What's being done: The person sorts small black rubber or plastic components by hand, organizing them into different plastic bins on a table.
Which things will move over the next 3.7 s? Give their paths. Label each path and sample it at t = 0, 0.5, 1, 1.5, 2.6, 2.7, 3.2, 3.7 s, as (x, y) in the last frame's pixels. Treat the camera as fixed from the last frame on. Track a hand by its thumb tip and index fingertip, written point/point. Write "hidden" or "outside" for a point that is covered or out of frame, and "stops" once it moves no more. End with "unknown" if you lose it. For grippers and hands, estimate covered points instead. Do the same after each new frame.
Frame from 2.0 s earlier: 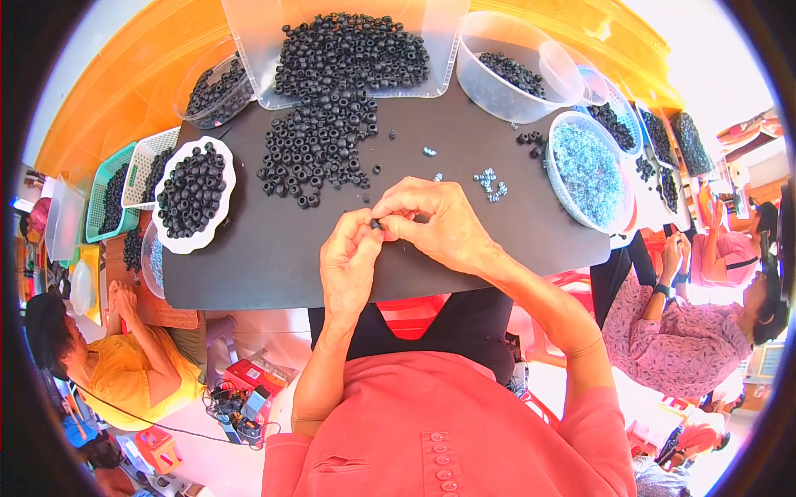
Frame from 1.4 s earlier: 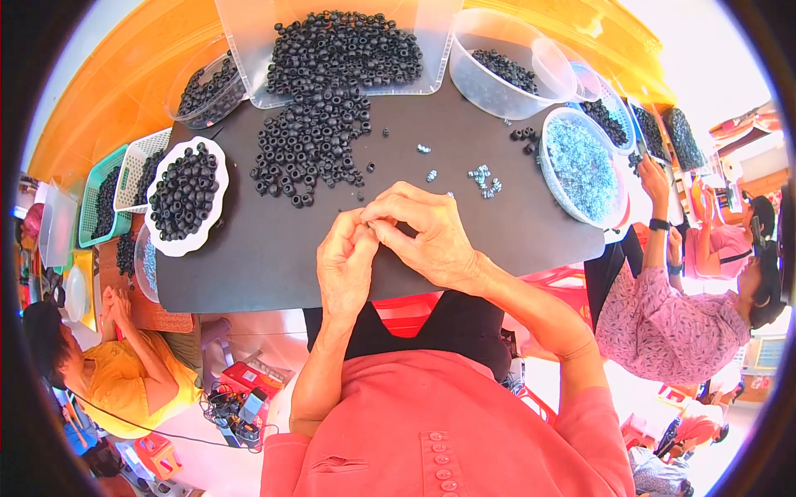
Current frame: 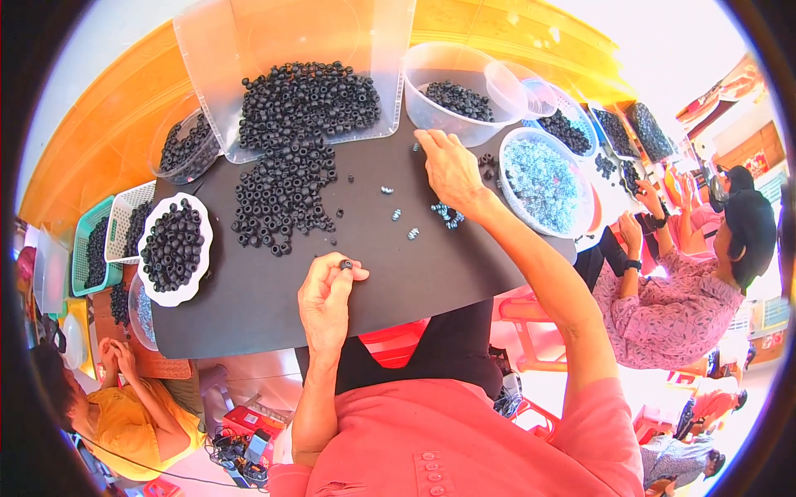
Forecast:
tiny dark insert: (351, 179) (351, 179) (347, 184) hidden (347, 257) hidden hidden hidden
right hand: (431, 157)/(421, 137) (384, 153)/(376, 143) (353, 192)/(348, 183) (363, 242)/(355, 237) (357, 266)/(342, 249) (356, 270)/(340, 247) (353, 268)/(347, 253) (355, 268)/(350, 250)

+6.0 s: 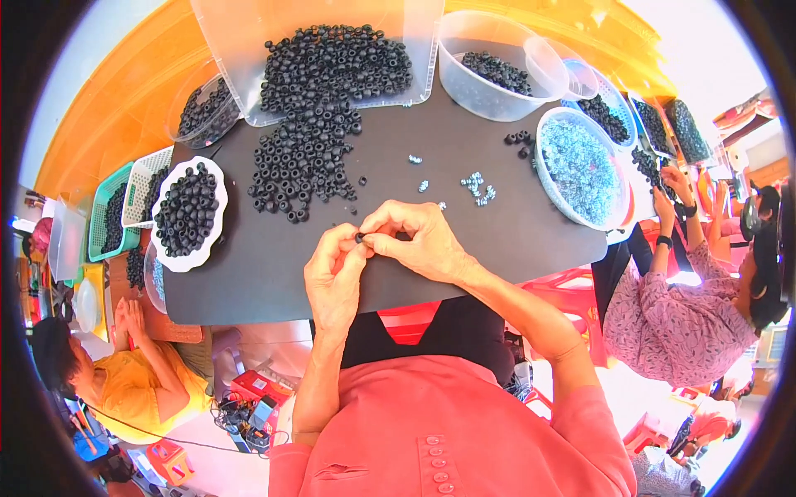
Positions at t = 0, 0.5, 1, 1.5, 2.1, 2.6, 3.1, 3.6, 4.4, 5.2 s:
black rubber ear tip: (359, 237) (355, 240) (358, 237) (356, 236) (356, 237) (355, 235) (352, 234) (354, 236) (349, 234) (325, 243)
left hand: (360, 247)/(357, 231) (357, 248)/(356, 235) (359, 244)/(358, 235) (357, 241)/(355, 231) (356, 243)/(355, 235) (353, 243)/(353, 234) (353, 242)/(353, 230) (353, 242)/(357, 233) (347, 241)/(353, 233) (325, 249)/(328, 234)
right hand: (377, 234)/(369, 226) (413, 118)/(409, 108) (405, 114)/(405, 110) (371, 211)/(363, 214) (369, 235)/(364, 229) (368, 233)/(363, 230) (363, 236)/(362, 233) (361, 227)/(359, 227) (360, 227)/(355, 219) (381, 286)/(374, 278)

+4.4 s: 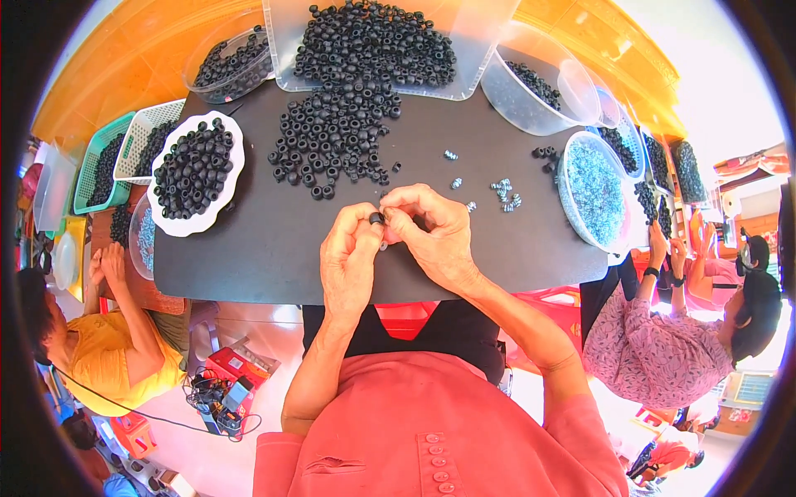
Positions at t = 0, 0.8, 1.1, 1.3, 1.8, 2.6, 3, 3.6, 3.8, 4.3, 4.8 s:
black rubber ear tip: (376, 219) (350, 224) (361, 228) (382, 234) (380, 231) (375, 228) (379, 229) (383, 234) stops
left hand: (371, 226)/(378, 218) (349, 231)/(355, 216) (355, 235)/(363, 223) (377, 241)/(383, 229) (377, 239)/(380, 228) (374, 233)/(377, 225) (374, 237)/(376, 221) (383, 242)/(381, 231) (384, 242)/(382, 230) (380, 242)/(389, 232) (376, 240)/(386, 231)
right hand: (390, 213)/(385, 204) (396, 276)/(391, 268) (408, 240)/(406, 230) (401, 230)/(400, 222) (391, 234)/(390, 230) (403, 186)/(398, 172) (397, 227)/(385, 223) (400, 235)/(388, 225) (399, 235)/(386, 222) (391, 247)/(380, 222) (383, 247)/(380, 221)

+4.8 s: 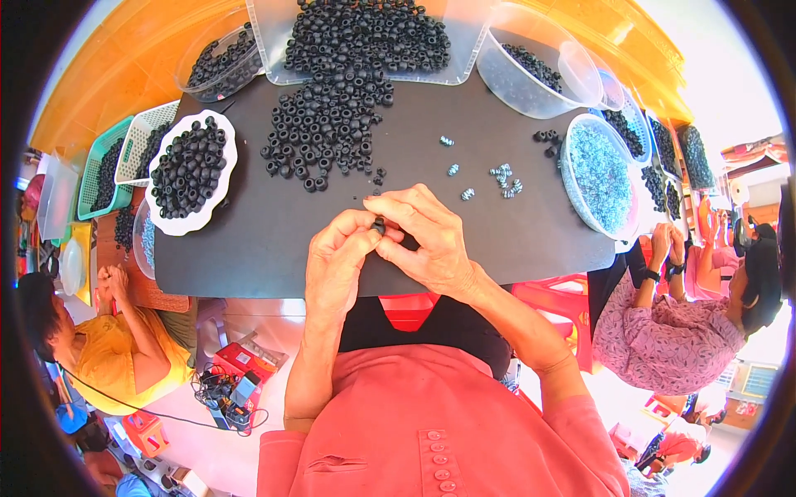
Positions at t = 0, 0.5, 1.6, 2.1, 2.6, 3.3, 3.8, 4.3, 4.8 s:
black rubber ear tip: (378, 227) (426, 173) hidden hidden hidden hidden hidden hidden hidden
left hand: (373, 232)/(382, 222) (343, 221)/(359, 211) (357, 214)/(374, 213) (368, 212)/(381, 214) (356, 213)/(370, 215) (373, 227)/(381, 225) (328, 199)/(330, 188) (350, 142)/(356, 123) (359, 161)/(361, 139)
right hand: (380, 239)/(375, 213) (426, 179)/(431, 164) (520, 157)/(511, 153) (497, 178)/(488, 158) (490, 179)/(485, 157) (453, 105)/(448, 99) (403, 201)/(399, 192) (401, 216)/(394, 207) (410, 206)/(402, 197)

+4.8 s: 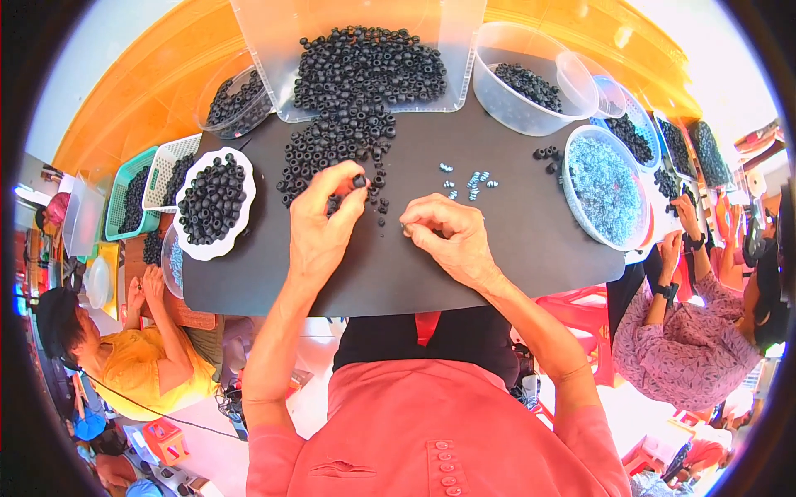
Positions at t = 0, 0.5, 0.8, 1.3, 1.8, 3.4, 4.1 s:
black rubber ear tip: (359, 181) (370, 224) (367, 225) (365, 226) (373, 230) (359, 247) (380, 247)
left hand: (360, 193)/(360, 173) (376, 237)/(370, 216) (372, 238)/(369, 215) (368, 234)/(375, 214) (376, 238)/(374, 222) (358, 255)/(363, 246) (376, 255)/(382, 245)
right hand: (410, 232)/(402, 224) (385, 223)/(378, 215) (386, 229)/(380, 220) (386, 227)/(379, 218) (385, 231)/(380, 221) (389, 230)/(381, 221) (393, 241)/(384, 235)

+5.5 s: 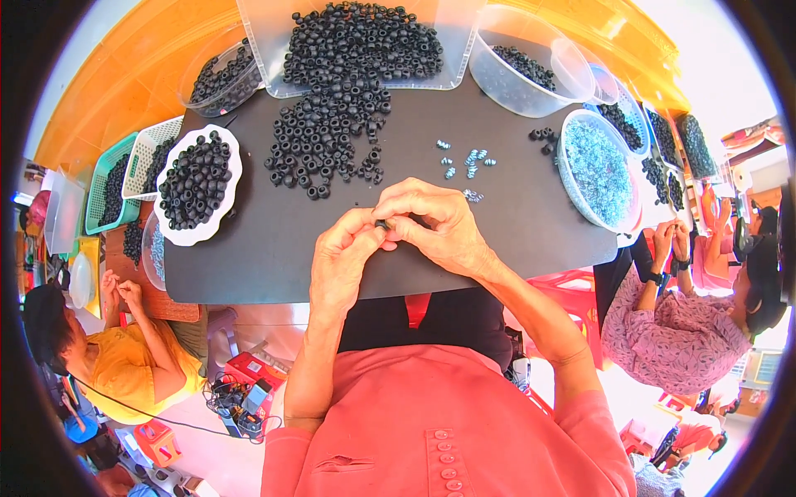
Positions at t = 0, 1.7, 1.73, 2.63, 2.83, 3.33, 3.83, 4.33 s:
black rubber ear tip: (382, 225) (383, 225) (383, 225) (390, 223) (471, 113) hidden hidden hidden
black rubber ear tip: hidden hidden hidden hidden hidden hidden (385, 162) (388, 210)
left hand: (378, 228)/(388, 217) (372, 231)/(386, 220) (372, 230)/(386, 220) (341, 223)/(361, 215) (346, 223)/(366, 217) unknown
right hand: (395, 223)/(380, 215) (385, 234)/(376, 211) (386, 234)/(375, 210) (390, 231)/(390, 215) (463, 134)/(466, 117) (398, 152)/(386, 139) (393, 169)/(386, 155) (394, 219)/(391, 205)

